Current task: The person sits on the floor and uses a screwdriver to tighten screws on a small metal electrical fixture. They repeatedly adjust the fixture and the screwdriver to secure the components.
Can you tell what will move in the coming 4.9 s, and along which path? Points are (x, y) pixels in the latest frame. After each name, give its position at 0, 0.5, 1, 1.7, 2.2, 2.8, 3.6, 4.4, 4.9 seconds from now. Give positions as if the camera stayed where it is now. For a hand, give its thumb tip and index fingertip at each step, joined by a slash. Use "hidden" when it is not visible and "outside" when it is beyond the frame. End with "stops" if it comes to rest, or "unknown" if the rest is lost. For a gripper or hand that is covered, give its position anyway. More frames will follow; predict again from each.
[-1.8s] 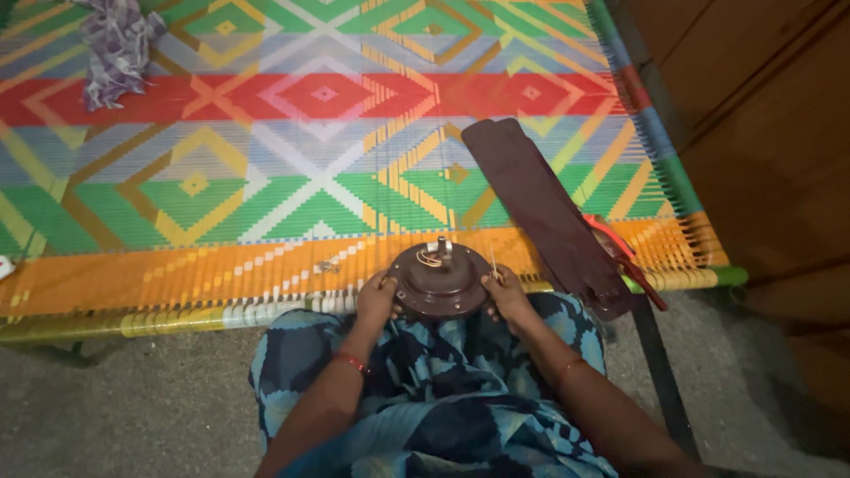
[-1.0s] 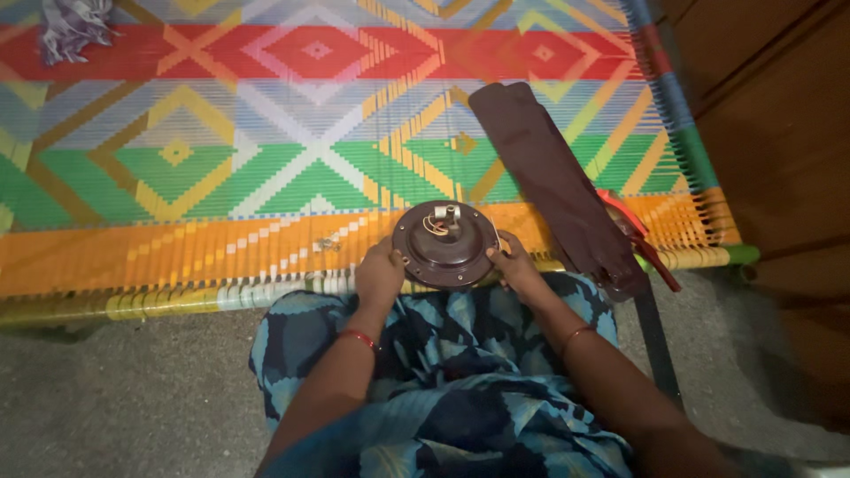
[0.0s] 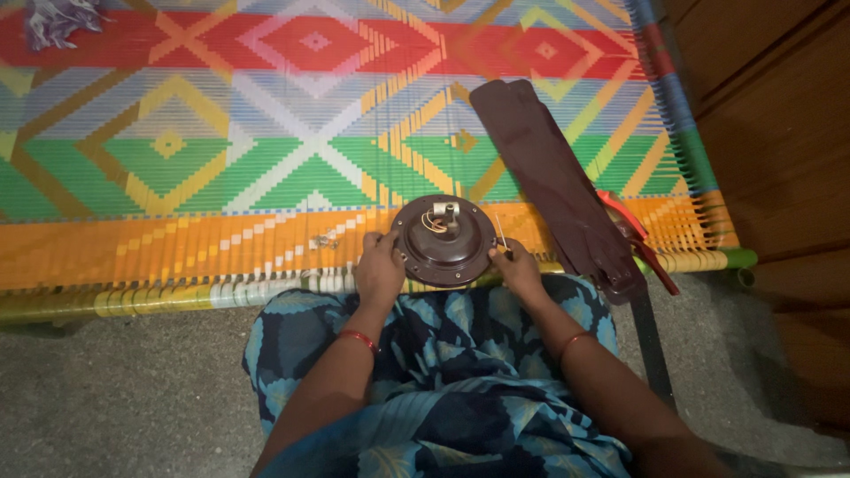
small black-handled screwdriver: (506, 247) (511, 242) (487, 234) (492, 228) (485, 233) (485, 233) (477, 234) (485, 226) (483, 227)
left hand: (397, 251)/(394, 232) (415, 249)/(412, 225) (425, 251)/(407, 219) (420, 246)/(407, 216) (423, 252)/(413, 220) (428, 254)/(417, 219) (428, 255)/(416, 218) (430, 244)/(419, 218) (415, 240)/(402, 214)
right hand: (492, 251)/(498, 241) (495, 247)/(498, 232) (474, 242)/(475, 217) (478, 238)/(473, 215) (470, 243)/(466, 224) (470, 241)/(467, 220) (467, 244)/(462, 222) (477, 231)/(466, 214) (475, 236)/(468, 216)

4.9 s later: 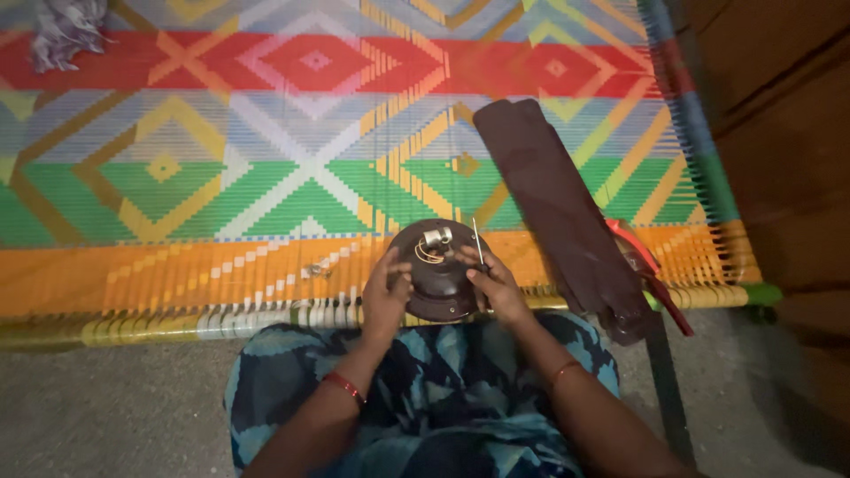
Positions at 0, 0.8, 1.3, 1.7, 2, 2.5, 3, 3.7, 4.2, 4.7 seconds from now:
small black-handled screwdriver: (481, 262) (495, 250) (492, 242) (487, 245) (496, 253) (488, 250) (456, 233) (448, 226) (452, 222) (454, 218)
left hand: (408, 276)/(395, 248) (437, 272)/(450, 262) (440, 269)/(454, 254) (428, 242)/(415, 200) (411, 228)/(411, 213) (423, 241)/(421, 233) (421, 244)/(414, 229) (428, 241)/(423, 233) (423, 244)/(414, 232) (425, 230)/(429, 225)
right hand: (472, 271)/(466, 248) (482, 269)/(503, 228) (478, 273)/(502, 227) (488, 267)/(502, 229) (488, 263)/(489, 240) (468, 255)/(473, 244) (442, 238)/(433, 227) (436, 236)/(432, 232) (436, 236)/(429, 224) (445, 217)/(442, 227)

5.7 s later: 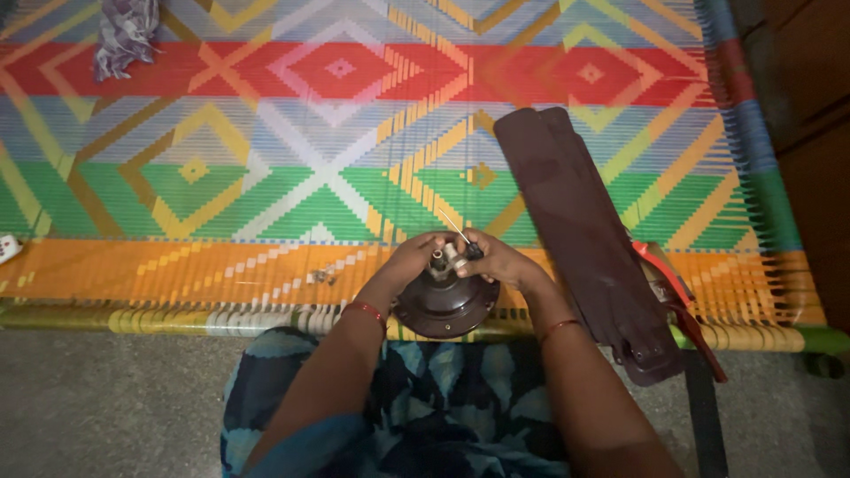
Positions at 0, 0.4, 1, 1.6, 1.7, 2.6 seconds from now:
round brown ceiling fan motor: (445, 288) (446, 284) (439, 279) (439, 273) (439, 272) (442, 279)
small black-handled screwdriver: (469, 244) (471, 249) (471, 251) (473, 247) (471, 246) (492, 269)
left hand: (441, 241)/(451, 242) (440, 269)/(440, 249) (446, 283)/(444, 258) (443, 284)/(425, 255) (441, 287)/(421, 254) (422, 273)/(423, 233)
right hand: (456, 274)/(462, 254) (455, 273)/(466, 259) (456, 270)/(454, 249) (458, 263)/(466, 254) (457, 262)/(466, 254) (476, 271)/(480, 265)

